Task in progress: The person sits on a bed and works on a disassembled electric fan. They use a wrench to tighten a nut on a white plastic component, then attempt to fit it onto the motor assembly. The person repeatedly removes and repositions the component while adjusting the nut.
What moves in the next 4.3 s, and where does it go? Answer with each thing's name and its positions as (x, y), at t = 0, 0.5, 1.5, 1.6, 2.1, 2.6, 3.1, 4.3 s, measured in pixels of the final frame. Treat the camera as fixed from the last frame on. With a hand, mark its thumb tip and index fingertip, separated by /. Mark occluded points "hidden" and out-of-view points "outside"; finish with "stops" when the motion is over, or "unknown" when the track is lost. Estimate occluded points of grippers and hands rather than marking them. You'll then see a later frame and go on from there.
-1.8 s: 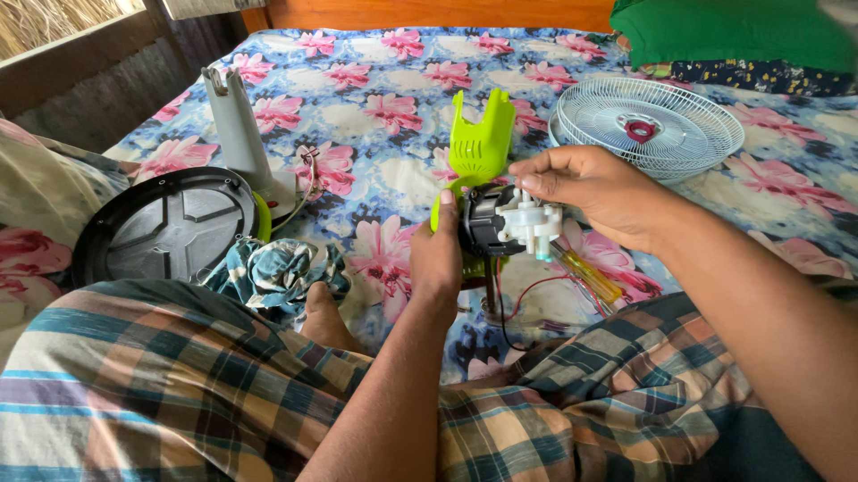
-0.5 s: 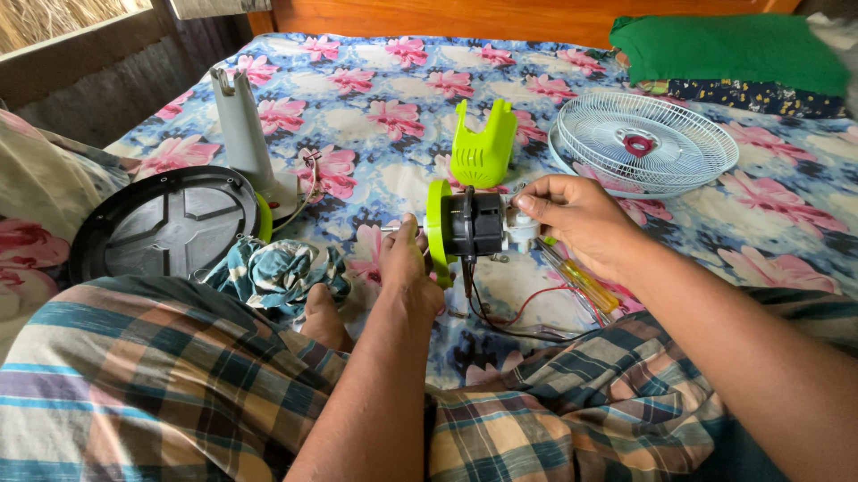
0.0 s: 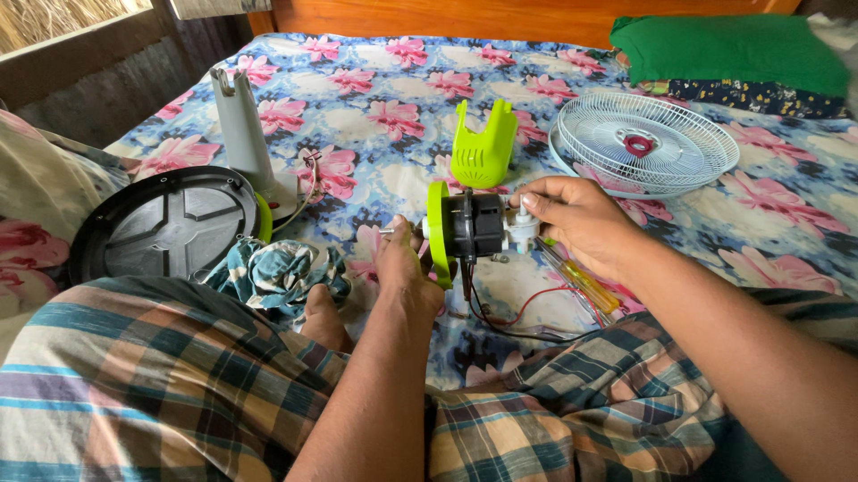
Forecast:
left hand: (396, 217)/(409, 220) (396, 218)/(408, 223) (400, 218)/(426, 214) (397, 218)/(424, 217) (402, 221)/(425, 216) (403, 228)/(416, 216) (399, 232)/(411, 219) (410, 205)/(457, 203)
right hand: (526, 199)/(514, 202) (523, 199)/(517, 201) (526, 198)/(517, 199) (526, 198)/(518, 198) (526, 199)/(516, 198) (524, 201)/(523, 201) (521, 206)/(519, 208) (545, 164)/(522, 170)

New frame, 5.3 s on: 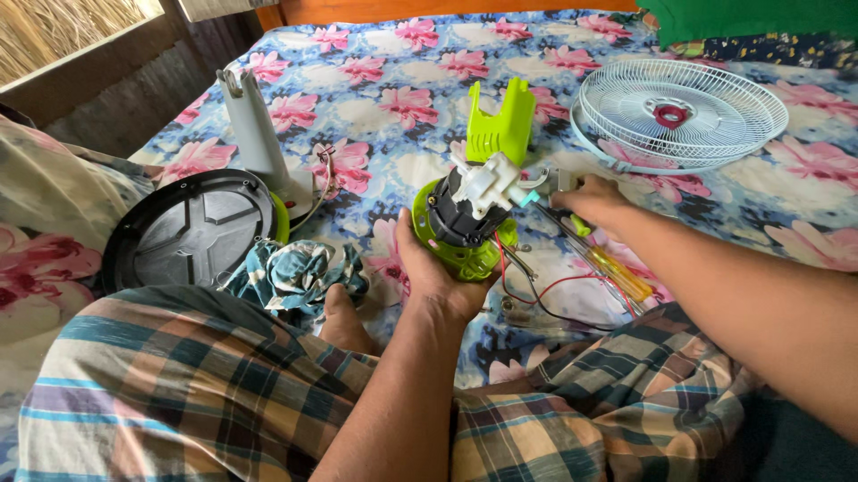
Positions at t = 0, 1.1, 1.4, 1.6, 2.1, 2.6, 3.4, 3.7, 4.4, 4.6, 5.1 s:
black fan motor assembly with green plate: (465, 217) (428, 215) (415, 204) (413, 203) (426, 210) (452, 223) (450, 229) (451, 222) (449, 221) (447, 210) (457, 205)
white plastic fan neck joint: (563, 181) (561, 186) (584, 184) (571, 200) (589, 178) (564, 189) (551, 204) (550, 196) (540, 224) (547, 213) (570, 201)
left hand: (402, 216)/(459, 196) (366, 231)/(422, 198) (356, 223)/(415, 176) (356, 225)/(417, 178) (359, 225)/(414, 188) (387, 226)/(449, 211) (431, 231)/(432, 249) (477, 240)/(480, 250) (483, 236)/(499, 237) (468, 216)/(481, 213) (461, 218)/(462, 178)
right hand: (555, 201)/(573, 195) (609, 146)/(560, 186) (581, 172)/(571, 193) (560, 185)/(546, 196) (584, 165)/(570, 183) (603, 151)/(580, 171) (575, 179)/(562, 207) (581, 173)/(573, 194) (568, 202)/(560, 221) (581, 198)/(573, 210) (599, 186)/(591, 204)

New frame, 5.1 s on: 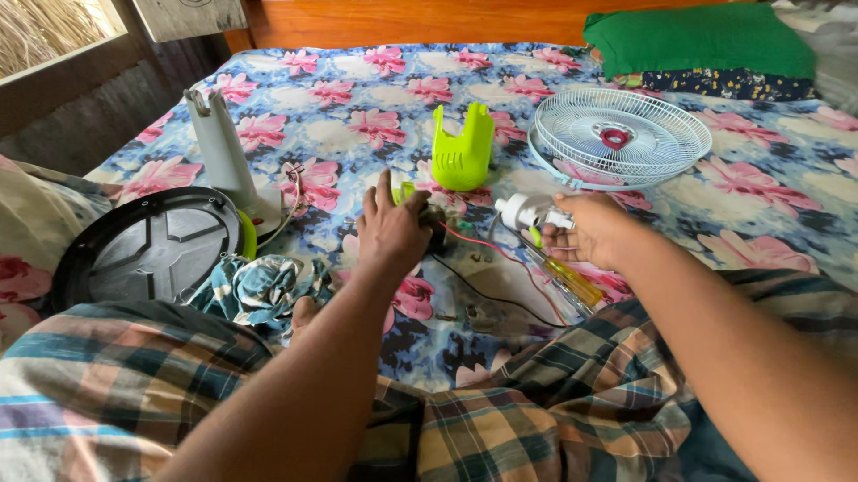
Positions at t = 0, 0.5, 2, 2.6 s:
black fan motor assembly with green plate: (421, 218) (404, 237) (416, 255) (410, 259)
white plastic fan neck joint: (528, 213) (523, 228) (498, 283) (498, 283)
left hand: (426, 230)/(425, 192) (390, 206)/(384, 209) (422, 261)/(397, 223) (419, 265)/(393, 223)
right hand: (554, 199)/(547, 215) (551, 216)/(544, 229) (446, 238)/(445, 236) (417, 195)/(413, 196)

